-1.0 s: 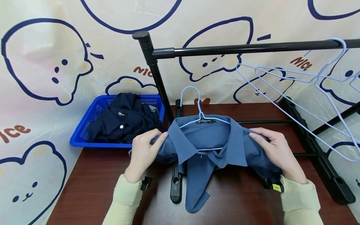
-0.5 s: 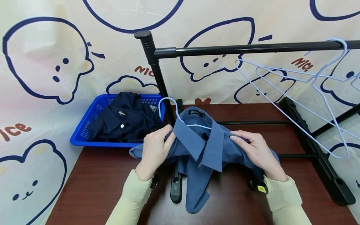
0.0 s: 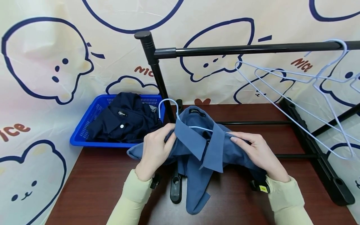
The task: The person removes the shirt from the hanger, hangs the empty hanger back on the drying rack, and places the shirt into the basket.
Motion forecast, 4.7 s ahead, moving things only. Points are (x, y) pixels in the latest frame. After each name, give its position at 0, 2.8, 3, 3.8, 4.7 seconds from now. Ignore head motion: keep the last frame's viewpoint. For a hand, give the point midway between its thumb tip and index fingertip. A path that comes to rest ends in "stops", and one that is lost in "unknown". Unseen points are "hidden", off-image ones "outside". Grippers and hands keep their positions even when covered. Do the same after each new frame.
blue-gray collared shirt: (202, 153) (201, 159) (202, 158) (205, 162) (205, 162)
light blue wire hanger: (191, 131) (204, 138) (199, 135) (205, 138) (216, 141)
left hand: (174, 129) (179, 133) (175, 131) (183, 134) (191, 138)

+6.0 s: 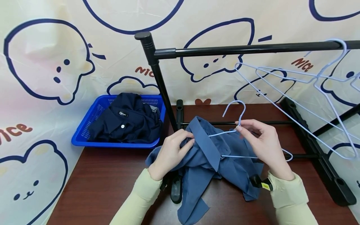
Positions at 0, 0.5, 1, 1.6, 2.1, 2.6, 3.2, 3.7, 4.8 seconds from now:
light blue wire hanger: (239, 141) (249, 140) (255, 141) (271, 138) (283, 137) (293, 136) (301, 137) hidden (317, 142)
left hand: (191, 140) (177, 133) (173, 133) (189, 145) (194, 152) (192, 144) (198, 90) (215, 57) unknown
right hand: (234, 125) (251, 122) (258, 124) (276, 124) (289, 124) (298, 123) (311, 122) unknown

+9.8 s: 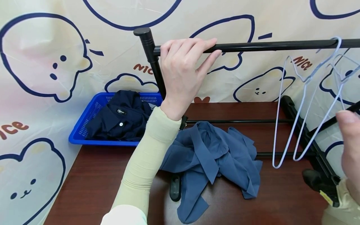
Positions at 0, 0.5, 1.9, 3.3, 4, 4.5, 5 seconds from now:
blue-gray collared shirt: (206, 159) (206, 159) (206, 159) (204, 161) (202, 162) (198, 160) (194, 149)

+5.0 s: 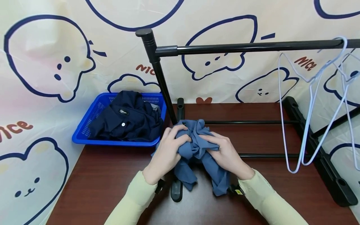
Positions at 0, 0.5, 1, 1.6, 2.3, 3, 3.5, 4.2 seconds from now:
blue-gray collared shirt: (196, 150) (162, 133) (108, 83) (129, 115) (126, 113) (128, 115) stops
left hand: (182, 144) (150, 127) (90, 82) (114, 111) (105, 98) (125, 115) stops
right hand: (196, 141) (167, 128) (121, 94) (137, 113) (133, 112) (134, 123) (136, 125) (141, 132)

